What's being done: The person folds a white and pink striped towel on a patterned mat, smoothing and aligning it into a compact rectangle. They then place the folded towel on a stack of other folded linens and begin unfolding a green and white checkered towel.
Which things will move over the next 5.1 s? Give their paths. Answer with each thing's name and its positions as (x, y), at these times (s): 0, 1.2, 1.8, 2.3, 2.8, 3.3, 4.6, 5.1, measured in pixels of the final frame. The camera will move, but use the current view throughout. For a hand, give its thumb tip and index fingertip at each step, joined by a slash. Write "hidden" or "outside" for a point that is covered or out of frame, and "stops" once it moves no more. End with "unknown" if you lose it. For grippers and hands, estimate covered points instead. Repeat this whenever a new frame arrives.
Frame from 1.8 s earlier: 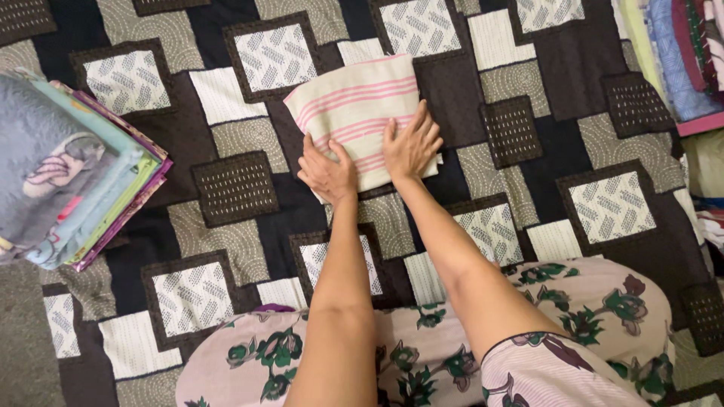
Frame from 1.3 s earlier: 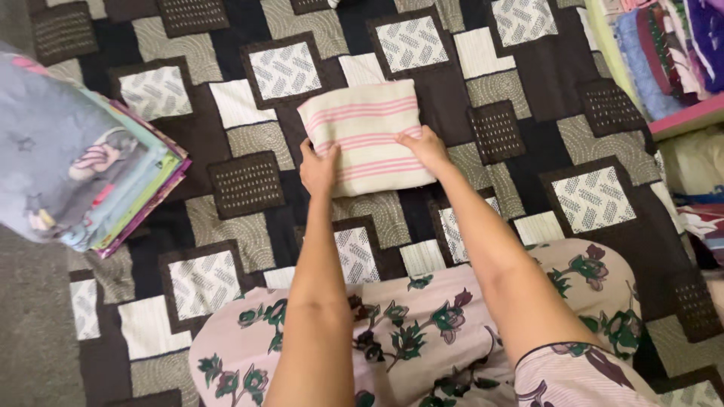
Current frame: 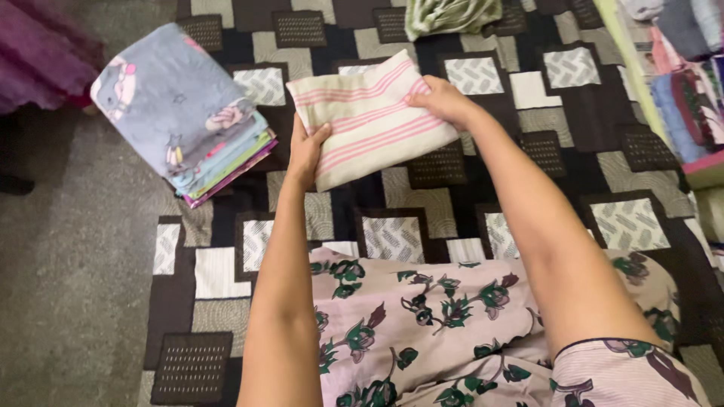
white towel with pink stripes: (371, 119) (202, 86) (197, 100) stops
green and white checkered towel: (452, 14) (452, 14) (452, 14) (452, 14) (452, 14) (452, 14) (452, 14) outside
left hand: (329, 128)/(315, 108) (189, 114)/(134, 103) (304, 134)/(292, 102) (414, 124)/(406, 106) (417, 90)/(411, 74) (416, 63)/(410, 49) (407, 20)/(406, 12) (417, 14)/(400, 6)
right hand: (407, 99)/(416, 85) (259, 85)/(267, 62) (389, 142)/(398, 119) (421, 129)/(436, 108) (423, 94)/(432, 77) (420, 67)/(429, 52) (418, 22)/(428, 18) unknown

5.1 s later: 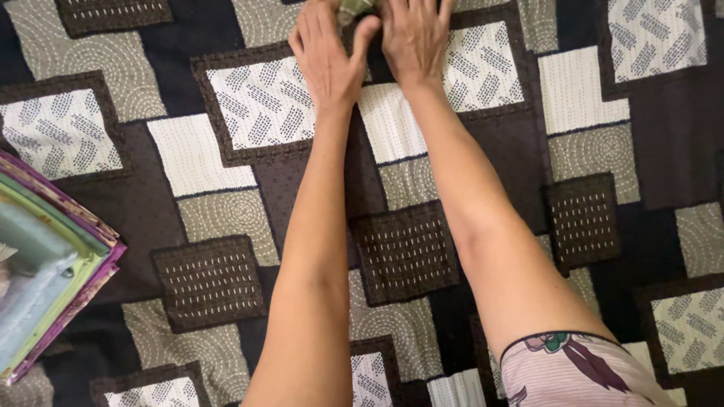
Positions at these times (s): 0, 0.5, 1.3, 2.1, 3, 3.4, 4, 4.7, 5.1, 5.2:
green and white checkered towel: (358, 7) (392, 18) (421, 162) outside outside outside (415, 294) (408, 189) (412, 180) (412, 178)
left hand: (369, 22)/(333, 1) (348, 24)/(335, 8) (374, 185)/(366, 180) (385, 300)/(360, 284) (230, 281)/(234, 265) (263, 236)/(237, 229) (404, 257)/(381, 216) (391, 175)/(370, 140) (394, 167)/(370, 132) (396, 165)/(372, 129)

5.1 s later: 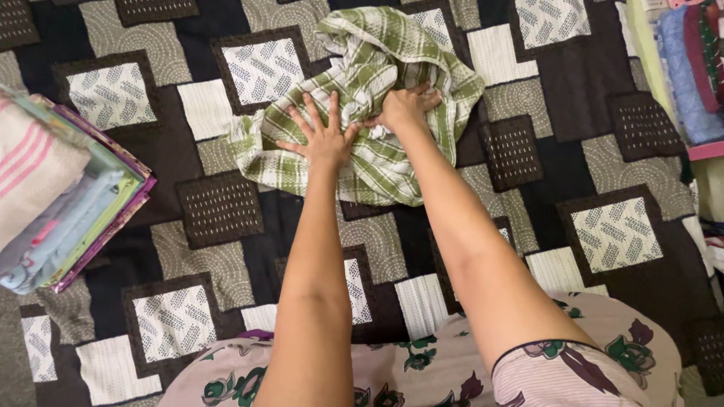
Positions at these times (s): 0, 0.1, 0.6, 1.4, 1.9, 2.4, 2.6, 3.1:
green and white checkered towel: (364, 107) (364, 106) (363, 106) (365, 110) (364, 106) (360, 106) (366, 103) (372, 140)
left hand: (359, 123)/(335, 94) (360, 122)/(336, 92) (364, 124)/(335, 93) (365, 126)/(335, 94) (366, 124)/(335, 94) (357, 121)/(325, 92) (344, 133)/(319, 106) (209, 158)/(149, 148)
right hand: (364, 128)/(397, 106) (366, 128)/(397, 104) (366, 129)/(396, 94) (367, 132)/(400, 95) (366, 133)/(398, 99) (369, 123)/(401, 103) (396, 116)/(413, 115) (590, 26)/(571, 39)

